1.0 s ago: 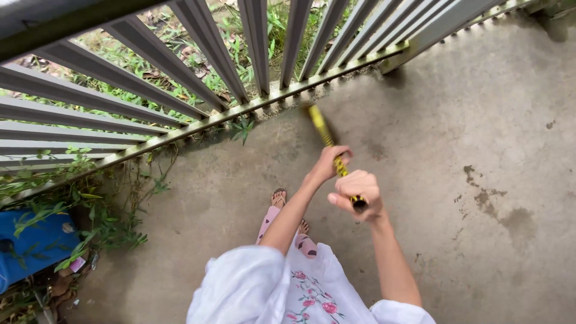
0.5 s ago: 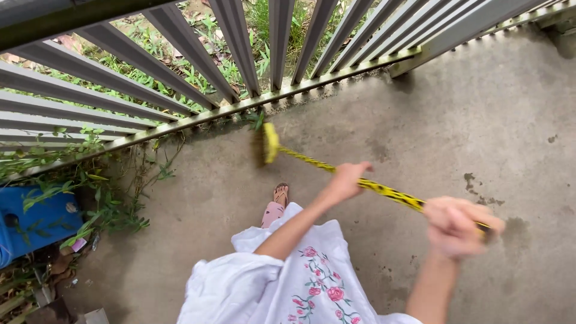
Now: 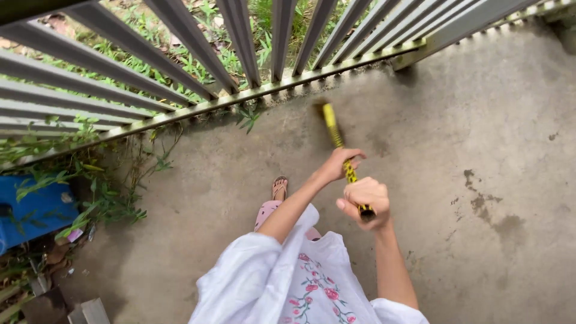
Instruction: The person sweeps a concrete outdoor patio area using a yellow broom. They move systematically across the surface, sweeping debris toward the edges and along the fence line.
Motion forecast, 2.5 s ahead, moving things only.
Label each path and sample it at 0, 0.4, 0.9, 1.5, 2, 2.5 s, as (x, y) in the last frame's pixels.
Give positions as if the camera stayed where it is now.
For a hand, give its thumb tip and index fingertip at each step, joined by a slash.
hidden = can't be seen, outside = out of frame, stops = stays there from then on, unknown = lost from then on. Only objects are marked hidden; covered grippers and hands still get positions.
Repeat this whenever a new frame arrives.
yellow broom with black-patterned handle: (337, 141) (238, 199) (348, 204) (177, 270) (111, 323) outside
left hand: (360, 162)/(366, 158) (269, 203)/(275, 193) (376, 200)/(395, 193) (225, 245)/(232, 237) (159, 261)/(160, 252) (112, 299)/(106, 288)
right hand: (337, 197)/(360, 217) (298, 220)/(313, 236) (410, 269)/(446, 302) (207, 313)/(230, 316) outside outside

